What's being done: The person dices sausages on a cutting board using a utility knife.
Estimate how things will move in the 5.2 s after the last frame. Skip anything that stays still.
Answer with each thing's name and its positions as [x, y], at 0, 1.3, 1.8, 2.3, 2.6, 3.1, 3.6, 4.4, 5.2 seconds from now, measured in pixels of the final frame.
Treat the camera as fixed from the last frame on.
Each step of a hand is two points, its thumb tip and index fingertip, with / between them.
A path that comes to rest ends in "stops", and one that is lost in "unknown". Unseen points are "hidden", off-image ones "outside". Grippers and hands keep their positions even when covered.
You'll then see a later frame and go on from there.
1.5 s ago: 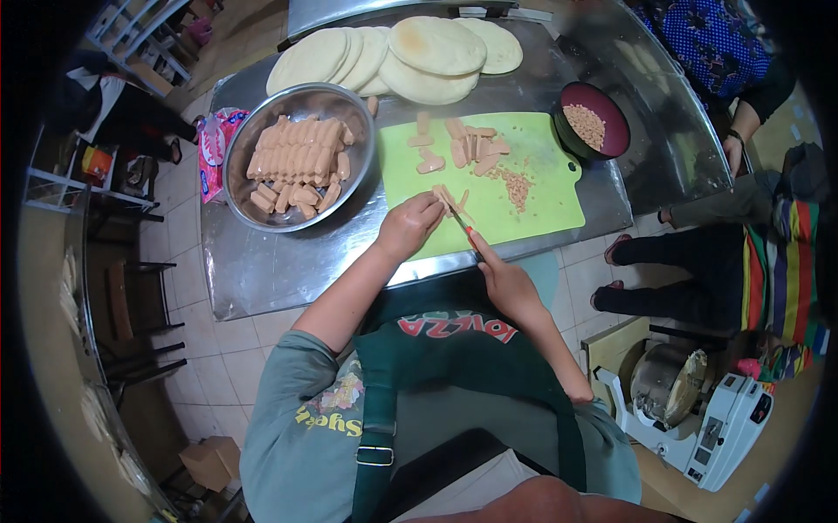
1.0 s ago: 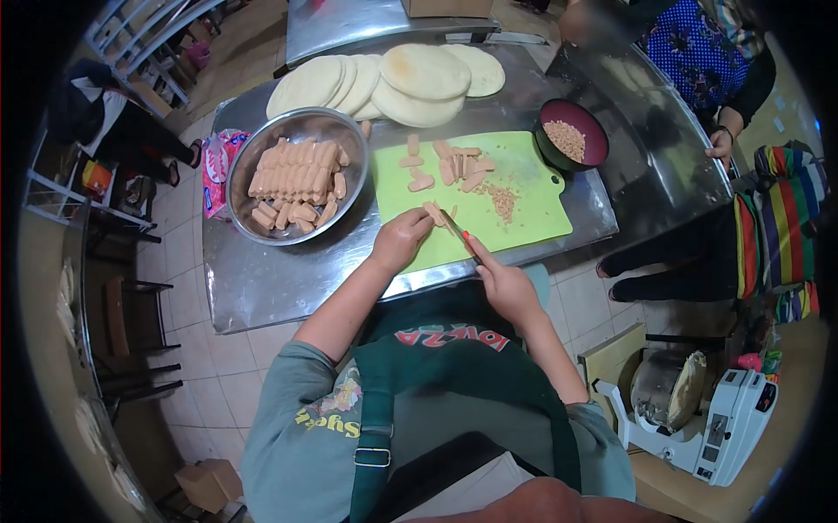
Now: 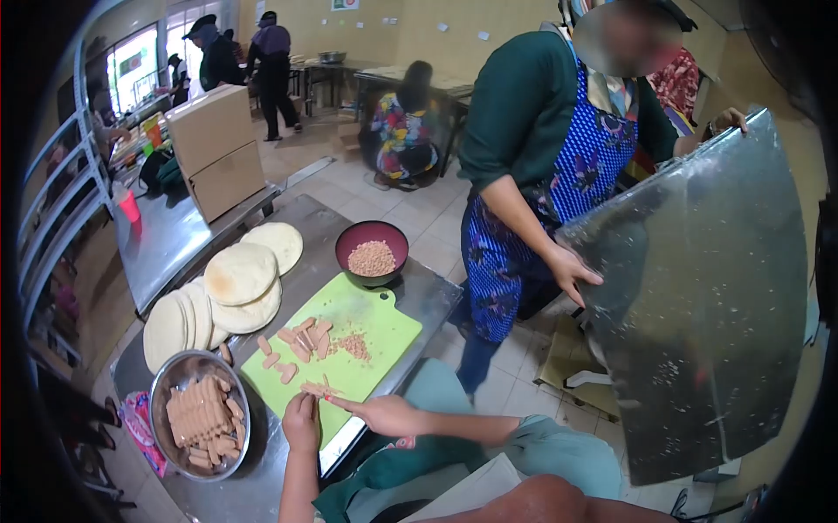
red utility knife: [340, 403] [351, 404] [364, 403] [342, 424] [334, 420] [331, 399] [323, 404] [339, 410] [316, 405]
flat sausage slice: [289, 373] [289, 373] [289, 373] [291, 368] [281, 378] [306, 409] stops
left hand: [316, 401]/[312, 398] [316, 401]/[312, 395] [298, 392]/[295, 384] [290, 367]/[282, 360] [288, 383]/[274, 375] [302, 421]/[293, 405] [307, 416]/[308, 406] stops
right hand: [367, 413]/[330, 400] [385, 420]/[357, 404] [392, 413]/[368, 397] [371, 434]/[341, 417] [362, 434]/[337, 415] [355, 414]/[336, 394] [349, 421]/[325, 400] [371, 425]/[343, 406] [346, 419]/[319, 400]

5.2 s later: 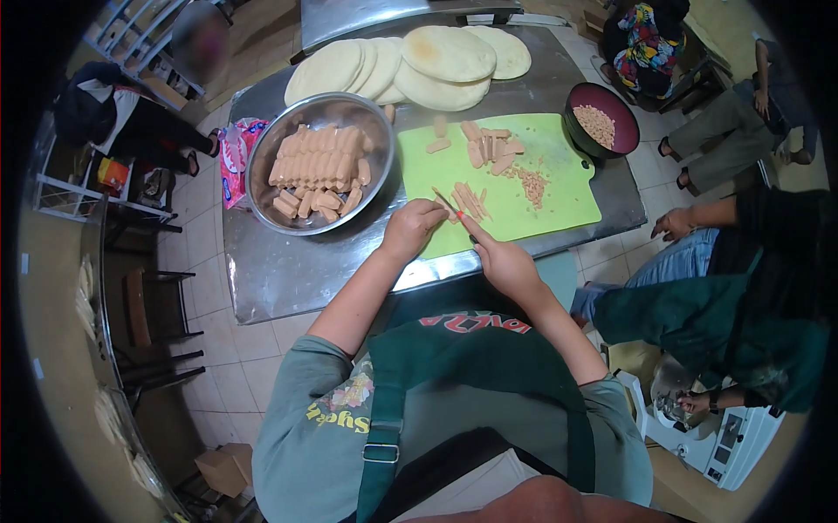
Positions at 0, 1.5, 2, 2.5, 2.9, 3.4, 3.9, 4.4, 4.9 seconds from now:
red utility knife: [461, 217] [476, 233] [477, 229] [462, 219] [470, 228] [494, 246] [542, 238] [553, 233] [525, 212]
left hand: [438, 222]/[446, 215] [437, 219]/[442, 213] [439, 219]/[443, 213] [439, 220]/[442, 214] [438, 220]/[441, 214] [440, 219]/[441, 210] [450, 221]/[468, 187] [472, 218]/[493, 206] [474, 207]/[469, 180]
right hand: [479, 251]/[467, 215] [496, 267]/[481, 232] [495, 262]/[484, 226] [482, 250]/[468, 216] [489, 259]/[473, 224] [512, 272]/[499, 240] [553, 256]/[545, 231] [564, 252]/[560, 227] [531, 237]/[532, 204]

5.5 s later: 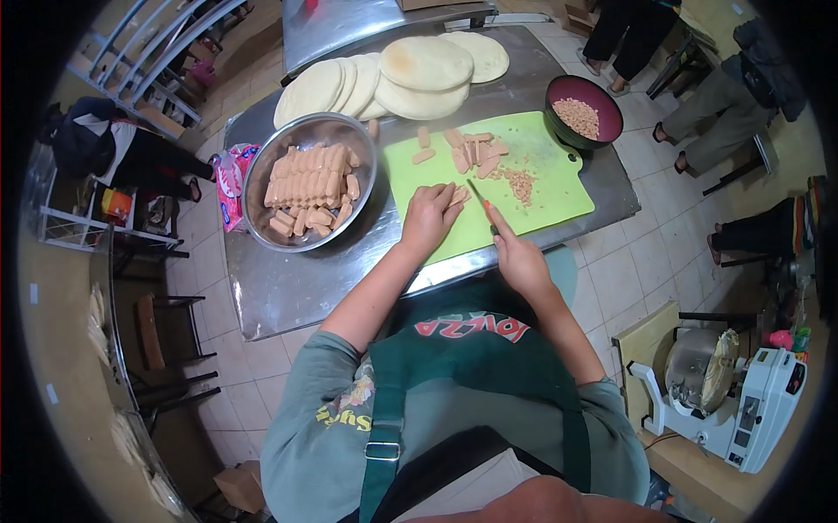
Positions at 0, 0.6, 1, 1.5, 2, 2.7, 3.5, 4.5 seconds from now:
red utility knife: [487, 207] [489, 205] [482, 206] [483, 210] [488, 205] [489, 212] [489, 222] [479, 226]
left hand: [461, 210]/[454, 185] [440, 223]/[429, 197] [425, 211]/[431, 191] [460, 209]/[458, 189] [454, 208]/[441, 179] [456, 209]/[454, 193] stops

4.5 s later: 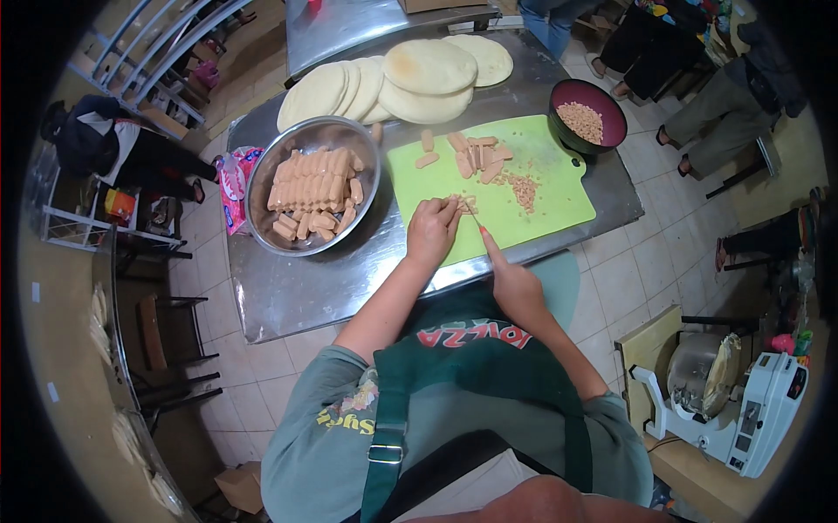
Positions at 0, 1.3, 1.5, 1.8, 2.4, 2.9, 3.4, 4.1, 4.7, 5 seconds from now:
red utility knife: [482, 231] [468, 218] [485, 243] [474, 219] [489, 246] [465, 215] [489, 239] [465, 223] [475, 230] [467, 227]
left hand: [459, 214]/[457, 201] [456, 216]/[454, 208] [456, 217]/[454, 209] [454, 217]/[451, 210] [453, 218]/[448, 212] stops
right hand: [496, 270]/[488, 234] [488, 258]/[473, 218] [503, 283]/[491, 246] [492, 257]/[484, 220] [507, 280]/[497, 245] [481, 245]/[470, 213] [507, 275]/[496, 240] [483, 256]/[471, 222] [493, 265]/[485, 228] [486, 260]/[474, 226]

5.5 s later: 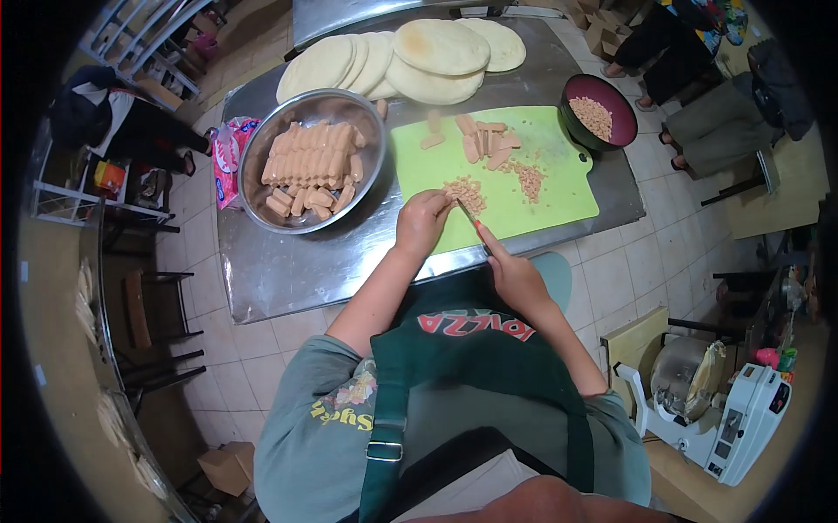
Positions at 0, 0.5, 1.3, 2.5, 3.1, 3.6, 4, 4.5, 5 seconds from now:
red utility knife: [477, 225] [474, 220] [469, 222] [455, 204] [482, 236] [460, 214] [469, 234] [461, 218] [454, 213]
right hand: [493, 261]/[483, 225] [491, 258]/[484, 219] [486, 261]/[476, 223] [478, 242]/[464, 204] [497, 273]/[491, 237] [479, 251]/[465, 215] [488, 273]/[477, 236] [478, 256]/[469, 218] [475, 251]/[462, 214]

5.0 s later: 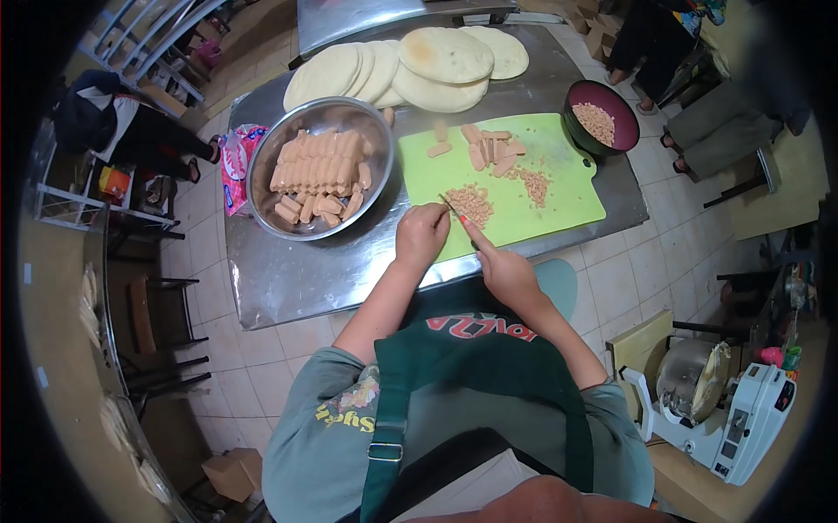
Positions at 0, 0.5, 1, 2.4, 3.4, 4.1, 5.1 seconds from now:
red utility knife: [462, 220] [471, 236] [463, 227] [467, 237] [471, 246] [474, 251] [523, 228]
bunch of thin sausage strips: [449, 208] [449, 208] [447, 208] [466, 205] stops
left hand: [446, 214]/[447, 211] [445, 214]/[442, 215] [444, 216]/[441, 218] [439, 214]/[432, 213] [435, 219]/[425, 208] [435, 217]/[429, 203] [467, 223]/[446, 184]
right hand: [482, 256]/[469, 220] [492, 274]/[480, 238] [491, 265]/[472, 229] [489, 275]/[475, 240] [494, 282]/[480, 245] [497, 287]/[483, 250] [530, 258]/[531, 227]

